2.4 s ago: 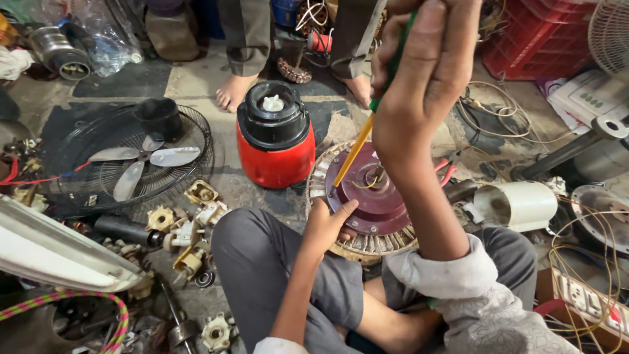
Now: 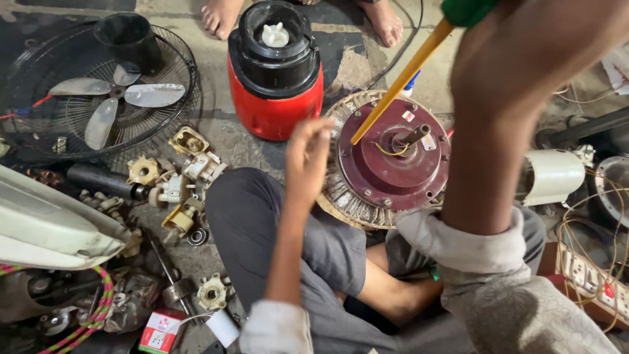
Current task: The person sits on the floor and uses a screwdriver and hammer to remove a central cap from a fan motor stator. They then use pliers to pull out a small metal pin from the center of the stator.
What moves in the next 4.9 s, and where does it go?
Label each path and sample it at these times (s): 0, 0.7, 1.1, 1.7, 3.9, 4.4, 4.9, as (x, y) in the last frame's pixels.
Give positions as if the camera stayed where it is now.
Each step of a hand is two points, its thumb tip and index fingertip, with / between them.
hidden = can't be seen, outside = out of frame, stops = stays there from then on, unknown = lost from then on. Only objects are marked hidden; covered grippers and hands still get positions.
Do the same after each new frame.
yellow screwdriver with green handle: hidden (443, 78) (484, 109) (557, 152) hidden (595, 117) (543, 87)
round fan motor with maroon cap: (391, 157) (383, 162) (380, 162) (369, 161) (366, 163) (379, 161) (383, 160)
small metal screw: hidden hidden hidden hidden hidden (457, 169) (438, 167)
left hand: (338, 133)/(339, 122) (437, 180)/(453, 166) (416, 166)/(383, 130) (402, 160)/(382, 124) (387, 153)/(365, 121) (408, 163)/(395, 100) (514, 132)/(487, 119)

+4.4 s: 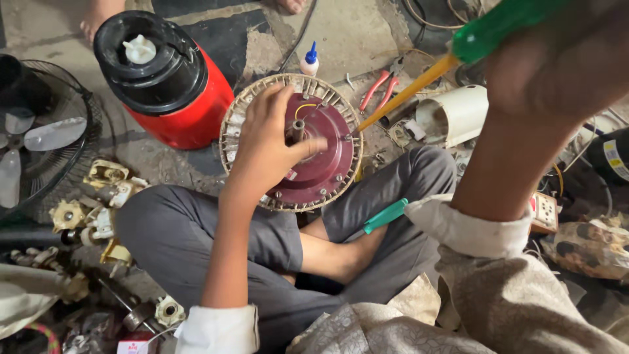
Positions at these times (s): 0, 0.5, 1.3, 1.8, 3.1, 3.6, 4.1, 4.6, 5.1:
yellow screwdriver with green handle: (448, 61) (417, 34) (92, 237) (138, 293) (439, 209) (376, 95) (376, 76) (358, 88) (319, 117)
small metal screw: (349, 138) (350, 133) (350, 129) hidden hidden (286, 180) (293, 175) (291, 176) (289, 180)
left hand: (322, 136)/(291, 79) (404, 84)/(380, 76) (78, 173)/(123, 200) (126, 259)/(150, 274) (406, 248)/(392, 229) (296, 188)/(287, 170) (290, 180)/(290, 169) (290, 181)/(289, 173) (291, 185)/(287, 176)

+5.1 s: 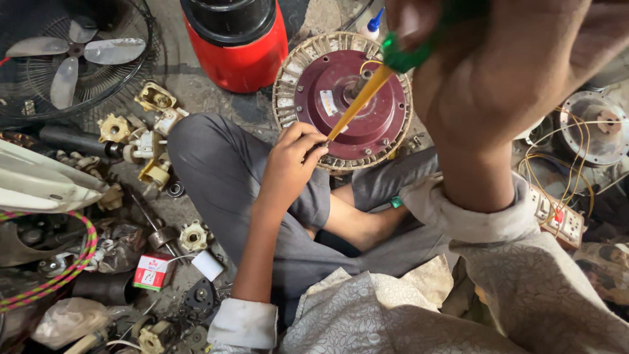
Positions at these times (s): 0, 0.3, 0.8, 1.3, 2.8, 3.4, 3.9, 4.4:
yellow screwdriver with green handle: (383, 74) (368, 91) (409, 85) (420, 90) hidden (511, 46) (458, 109) (349, 237)
round fan motor with maroon cap: (343, 101) (343, 101) (335, 110) (336, 106) (333, 109) (342, 105) stops
small metal screw: (325, 145) (326, 146) (333, 148) (339, 152) hidden (396, 117) (391, 118) (387, 119)
left hand: (325, 149)/(324, 140) (322, 139)/(318, 120) (368, 115)/(385, 84) (365, 92)/(368, 74) (360, 111)/(327, 70) (341, 94)/(309, 49) (429, 78)/(460, 61) (358, 146)/(360, 141)
right hand: (563, 7)/outside (539, 50)/(551, 11) (452, 76)/(476, 32) (505, 53)/(527, 14) unknown

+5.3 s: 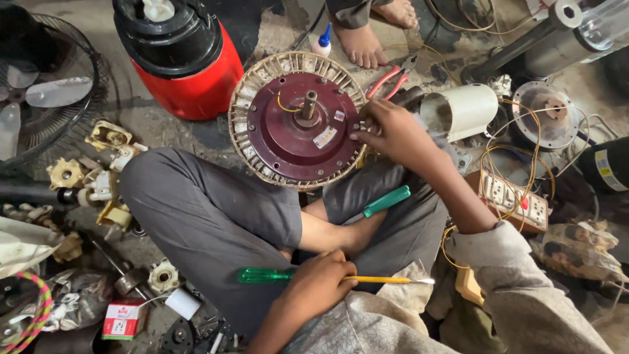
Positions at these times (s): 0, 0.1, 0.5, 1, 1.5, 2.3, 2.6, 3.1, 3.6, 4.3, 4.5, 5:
round fan motor with maroon cap: (299, 120) (299, 120) (299, 120) (299, 120) (300, 121) (290, 122) (279, 127) (280, 129) (307, 118) (303, 125) stops
short dark steel pipe: (408, 97) (408, 97) (408, 97) (408, 97) (408, 97) (408, 97) (408, 97) (408, 97) (404, 105) (322, 22) outside outside
left hand: (353, 283)/(349, 277) (353, 278)/(347, 273) (317, 246)/(314, 239) (241, 203)/(240, 197) (318, 154)/(256, 106) (283, 95)/(255, 83) (252, 98)/(227, 93) (247, 95)/(232, 90) (319, 88)/(300, 62) (311, 98)/(289, 79) (318, 92)/(289, 62) (326, 94)/(297, 70)
right hand: (358, 135)/(363, 116) (356, 133)/(360, 118) (357, 136)/(358, 122) (371, 119)/(368, 112) (384, 136)/(387, 137) (378, 124)/(380, 120) (357, 218)/(363, 205) (375, 173)/(371, 160) (400, 98)/(412, 99) (326, 87)/(329, 20) (333, 68)/(340, 6) (346, 59)/outside

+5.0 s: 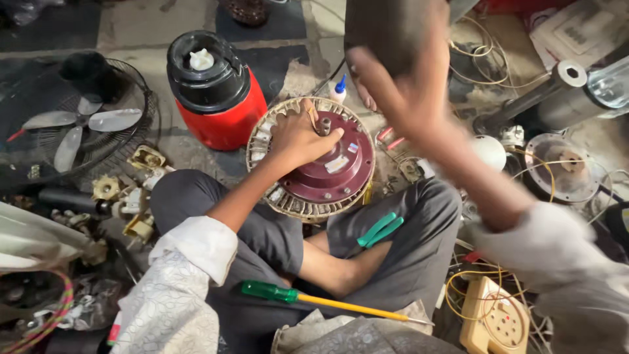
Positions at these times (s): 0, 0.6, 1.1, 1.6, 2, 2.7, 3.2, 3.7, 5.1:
round fan motor with maroon cap: (312, 158) (314, 158) (313, 158) (312, 160) (311, 162) (313, 159) (306, 162) (315, 145) (333, 149)
short dark steel pipe: (385, 34) (343, 116) (359, 110) (444, 147) (439, 212) (403, 219) (368, 202) (374, 179) (342, 106)
left hand: (339, 135)/(315, 112) (341, 134)/(314, 100) (334, 145)/(305, 114) (334, 162)/(301, 108) (331, 168)/(330, 118) (341, 145)/(308, 113) (310, 141)/(280, 127) (340, 116)/(307, 91) (356, 116)/(323, 78)
right hand: (353, 106)/(374, 56) (351, 121)/(376, 86) (348, 136)/(371, 101) (427, 164)/(432, 157) (422, 220)/(425, 218) (391, 228)/(396, 221) (359, 208)/(364, 198) (363, 202)/(395, 178) (360, 125)/(384, 84)

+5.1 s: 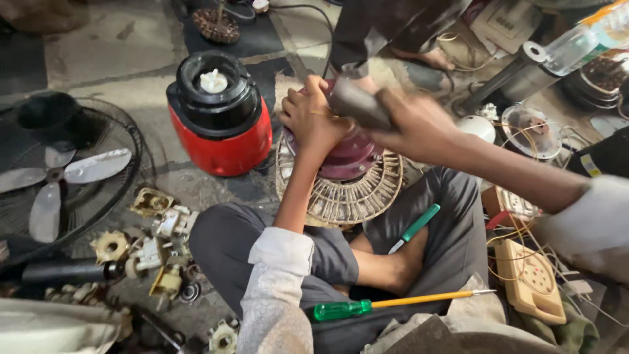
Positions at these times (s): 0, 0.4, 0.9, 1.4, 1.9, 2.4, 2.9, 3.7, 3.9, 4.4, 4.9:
round fan motor with maroon cap: (336, 152) (336, 149) (335, 149) (332, 155) (327, 156) (326, 157) (334, 154) (334, 154) (334, 153) (338, 160) (324, 169)
short dark steel pipe: (362, 106) (449, 38) (483, 58) (426, 127) (388, 144) (391, 136) (376, 84) (430, 138) (488, 151) (441, 178) (384, 153)
left hand: (357, 116)/(319, 84) (361, 116)/(319, 86) (357, 121)/(321, 85) (351, 129)/(316, 94) (347, 141)/(300, 89) (346, 119)/(295, 111) (367, 122)/(326, 93) (369, 131)/(328, 93) (370, 138)/(335, 95) (379, 152)/(349, 115) (357, 156)/(321, 127)
right hand: (382, 121)/(394, 80) (409, 88)/(428, 53) (452, 104)/(460, 88) (415, 139)/(412, 141) (378, 150)/(383, 138) (374, 146)/(386, 135) (381, 122)/(397, 69) (410, 157)/(440, 128) (438, 159)/(482, 138) (407, 186)/(440, 174) (372, 165)/(382, 157)

